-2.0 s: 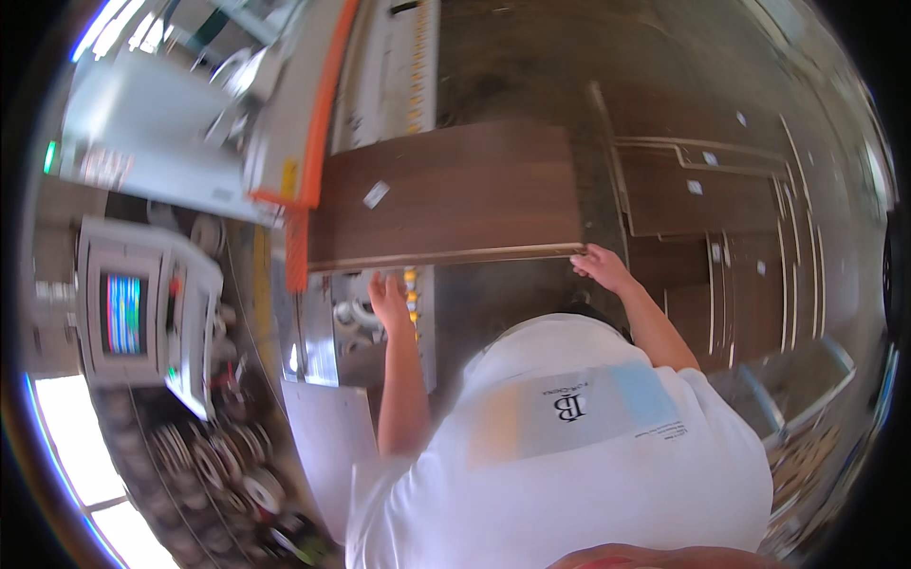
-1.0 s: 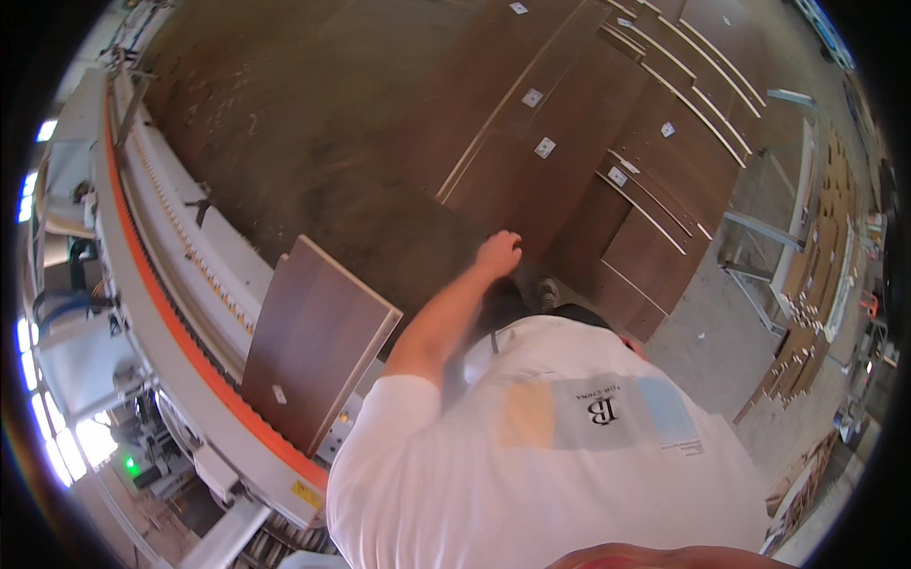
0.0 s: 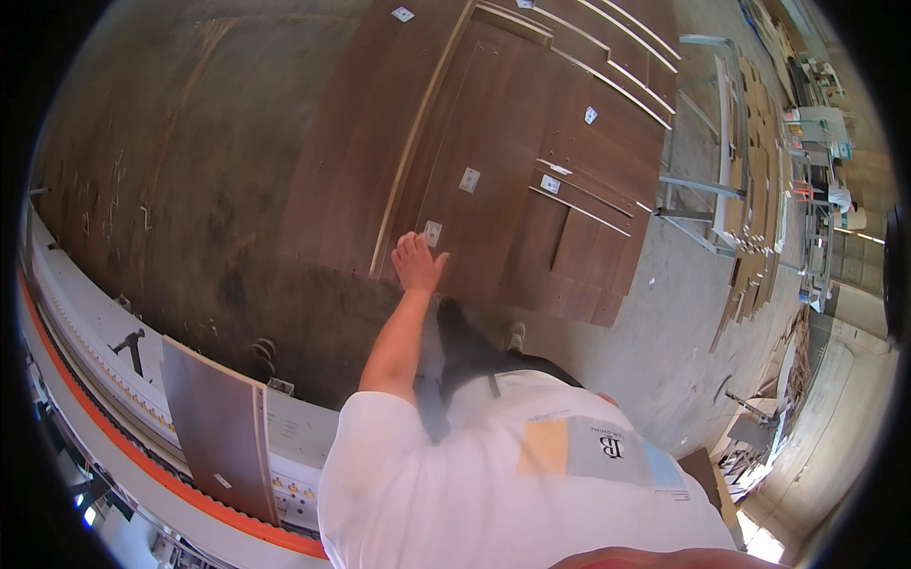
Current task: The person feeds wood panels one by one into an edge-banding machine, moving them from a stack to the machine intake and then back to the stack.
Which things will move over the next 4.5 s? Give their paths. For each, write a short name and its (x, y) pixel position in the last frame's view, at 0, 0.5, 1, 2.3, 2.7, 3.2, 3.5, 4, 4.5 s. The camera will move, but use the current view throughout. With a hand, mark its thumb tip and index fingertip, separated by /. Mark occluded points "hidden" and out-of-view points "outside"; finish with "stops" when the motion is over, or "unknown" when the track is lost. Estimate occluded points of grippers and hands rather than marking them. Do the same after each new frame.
long narrow brown wood strip: (453, 164) (458, 229) (536, 413) (505, 558) (493, 561) (477, 562) (460, 562) outside hidden
left hand: (443, 255)/(423, 233) (447, 301)/(431, 281) (503, 450)/(500, 449) (506, 535)/(498, 541) (487, 541)/(481, 544) (473, 543)/(466, 546) (452, 542)/(444, 546) (516, 517)/(522, 508) (577, 477)/(584, 465)
right hand: (590, 399)/(588, 398) (606, 340)/(604, 337) (550, 334)/(528, 328) (540, 468)/(520, 468) (552, 417)/(537, 404) (574, 356)/(564, 341) (569, 371)/(560, 355) (552, 440)/(543, 433) outside

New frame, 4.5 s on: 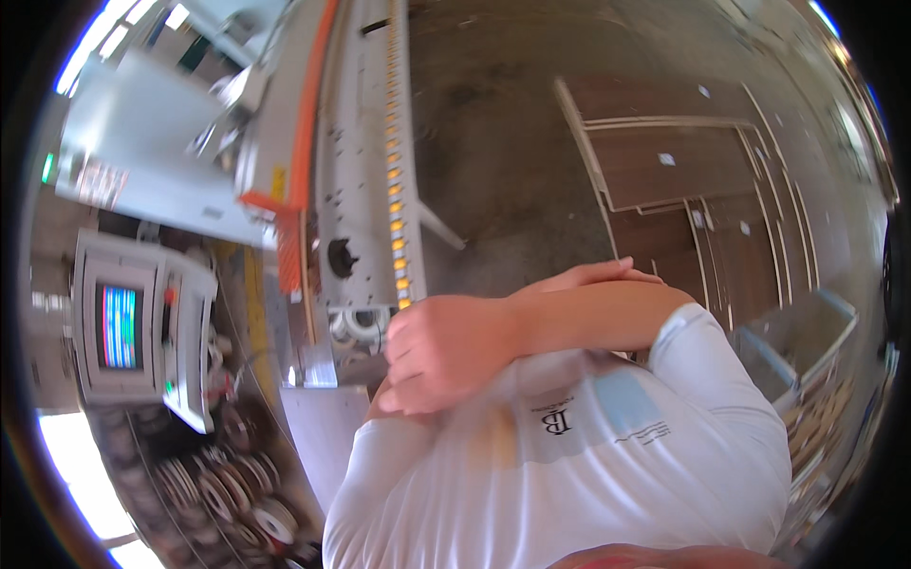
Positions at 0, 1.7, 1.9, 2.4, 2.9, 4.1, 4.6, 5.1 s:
long grooved brown wood panel: (655, 98) (655, 98) (655, 98) (650, 93) (654, 121) (517, 262) (449, 298) (495, 272)
left hand: (582, 275)/(594, 282) (609, 163)/(608, 168) (569, 144)/(562, 146) (581, 128)/(568, 133) (580, 183)/(568, 184) (350, 349)/(359, 359) (335, 355)/(327, 348) (281, 374)/(275, 374)
right hand: (412, 402)/(402, 393) (632, 151)/(634, 142) (648, 258)/(653, 262) (596, 369)/(592, 372) (630, 341)/(628, 342) (663, 249)/(653, 250) (660, 292)/(647, 285) (708, 289)/(703, 282)

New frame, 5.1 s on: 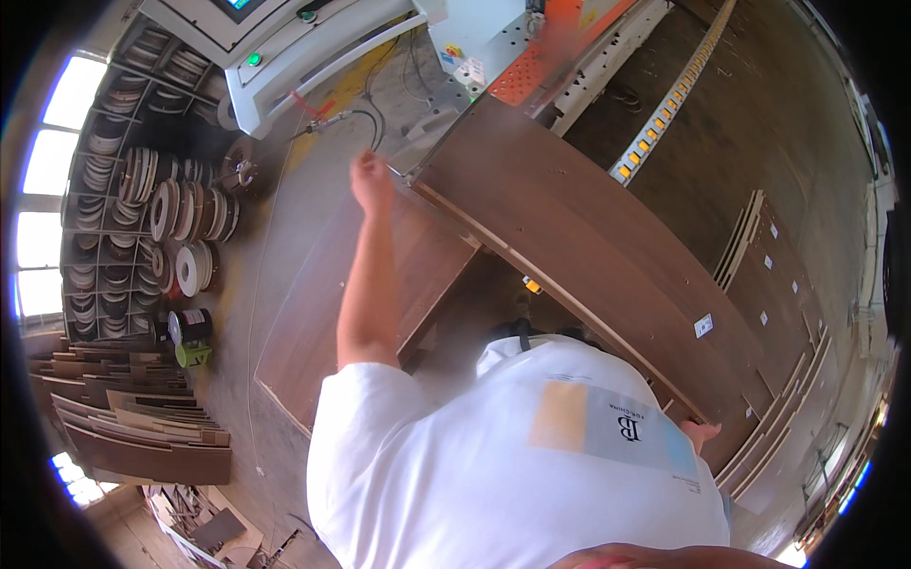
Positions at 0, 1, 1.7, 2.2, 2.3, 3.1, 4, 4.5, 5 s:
long grooved brown wood panel: (591, 249) (600, 247) (621, 273) (664, 309) (670, 313) (639, 291) (636, 285) (612, 257) (617, 261)
metal air blow gun with hose: (316, 125) (344, 192) (483, 345) (534, 283) (619, 352) (548, 421) (558, 376) (519, 303) (512, 276)
left hand: (382, 158)/(373, 152) (347, 209)/(327, 200) (498, 372)/(478, 352) (561, 306)/(551, 314) (625, 373)/(613, 367) (547, 444)/(539, 427) (554, 396)/(552, 382) (550, 317)/(547, 303) (543, 283)/(538, 267)
right hand: (716, 419)/(714, 411) (723, 419)/(715, 407) (724, 421)/(716, 409) (719, 416)/(707, 406) (721, 416)/(709, 407) (726, 397)/(716, 397) stops

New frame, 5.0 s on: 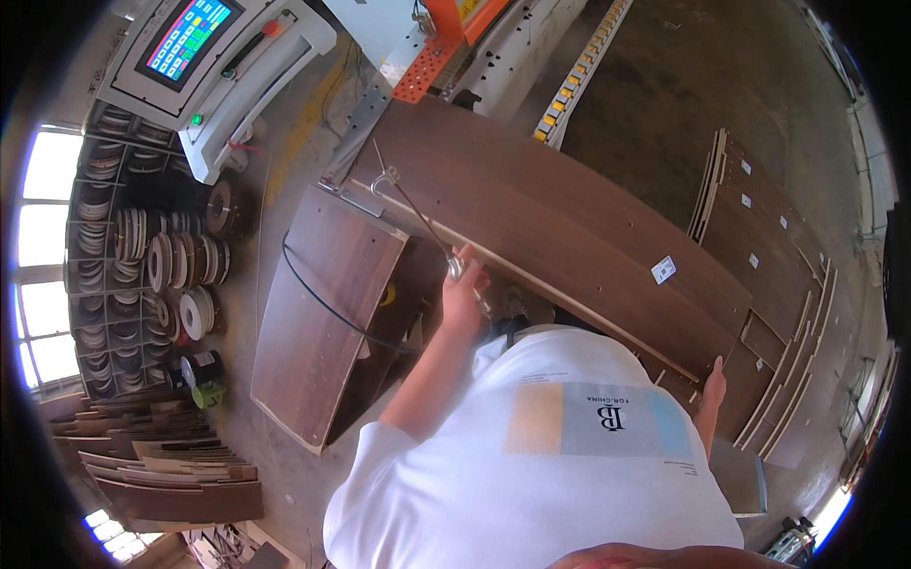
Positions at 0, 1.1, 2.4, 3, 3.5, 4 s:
long grooved brown wood panel: (562, 228) (662, 155) (812, 96) stops
metal air blow gun with hose: (451, 262) (562, 249) hidden (370, 213) (234, 170) hidden
left hand: (473, 262)/(470, 248) (571, 259)/(552, 242) (535, 273)/(538, 265) (380, 218)/(367, 210) (253, 162)/(248, 167) (284, 152)/(276, 153)
right hand: (720, 354)/(711, 367) (755, 272)/(742, 274) (684, 330)/(678, 325) (623, 315)/(619, 322) (632, 339)/(634, 338) (620, 359)/(615, 365)

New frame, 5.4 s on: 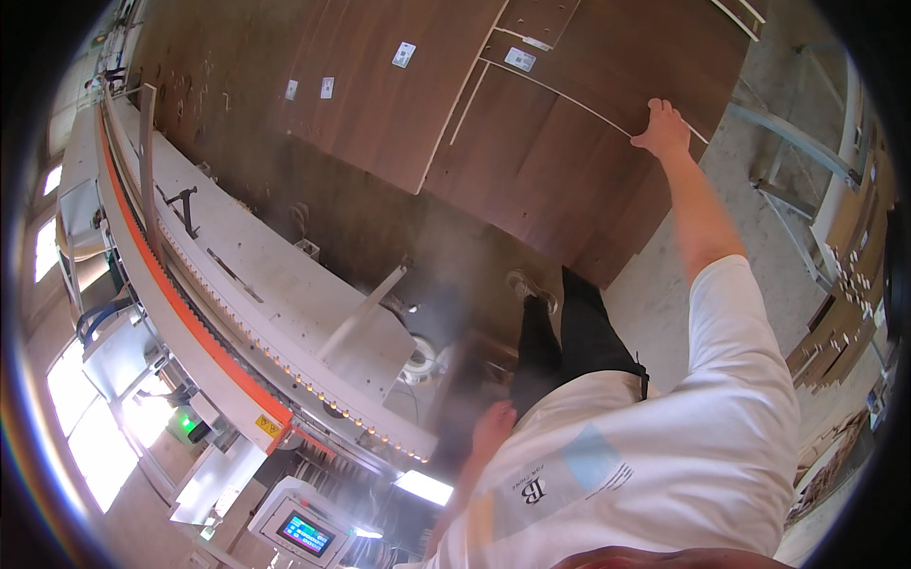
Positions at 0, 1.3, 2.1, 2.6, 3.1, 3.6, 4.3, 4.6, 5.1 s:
short narrow brown wood strip: (591, 95) (610, 165) (727, 310) (849, 261) (869, 214) (863, 217) (855, 221) (861, 214) (861, 214)
left hand: (512, 413)/(506, 402) (506, 378)/(504, 368) (492, 331)/(492, 332) (555, 313)/(551, 308) (665, 335)/(653, 323) (669, 334)/(655, 324) (650, 329)/(643, 317) (672, 321)/(663, 311) (610, 261)/(609, 255)
right hand: (642, 144)/(656, 109) (637, 240)/(662, 219) (690, 356)/(706, 347) (804, 290)/(810, 295) (837, 240)/(845, 250) (828, 252)/(831, 262) (829, 251)/(839, 266) (796, 258)/(802, 257) (761, 260)/(758, 255)

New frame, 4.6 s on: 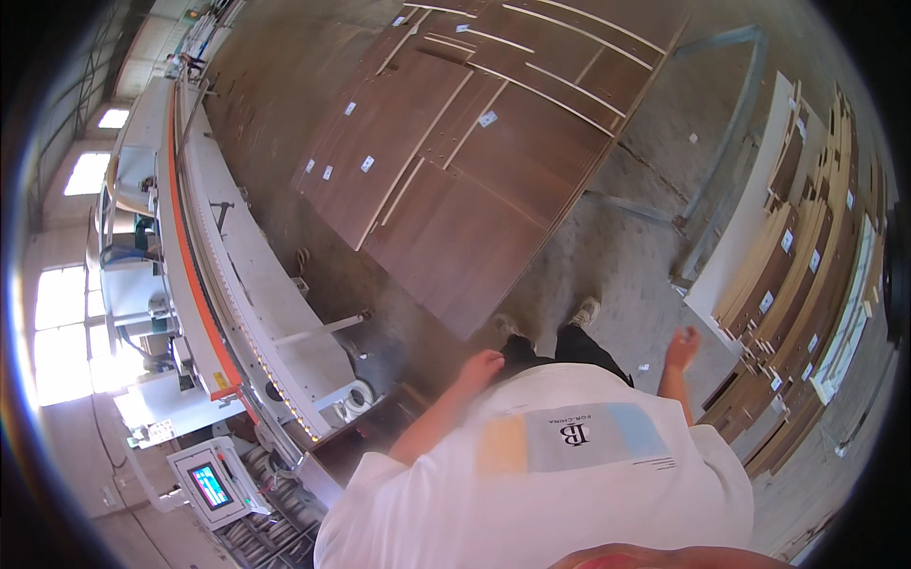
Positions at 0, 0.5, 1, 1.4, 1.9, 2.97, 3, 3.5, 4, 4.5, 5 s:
plain brown wood panel with label: (377, 154) (377, 154) (377, 154) (383, 164) (389, 210) (335, 389) (333, 387) (310, 382) (300, 371) (288, 332) (271, 310)
left hand: (501, 361)/(500, 356) (474, 319)/(478, 316) (408, 202)/(415, 201) (400, 189)/(408, 188) (394, 252)/(399, 247) (348, 434)/(349, 422) (346, 432)/(348, 421) (323, 411)/(332, 405) (311, 400)/(321, 392) (291, 372)/(300, 364) (332, 355)/(337, 355)
right hand: (675, 328)/(687, 328) (610, 324)/(613, 322) (605, 370)/(608, 371) (596, 374)/(602, 373) (584, 352)/(590, 351) (425, 301)/(439, 297) (420, 301)/(433, 298) (356, 323)/(372, 310) (342, 323)/(356, 305) (316, 305)/(330, 285) (475, 343)/(478, 352)

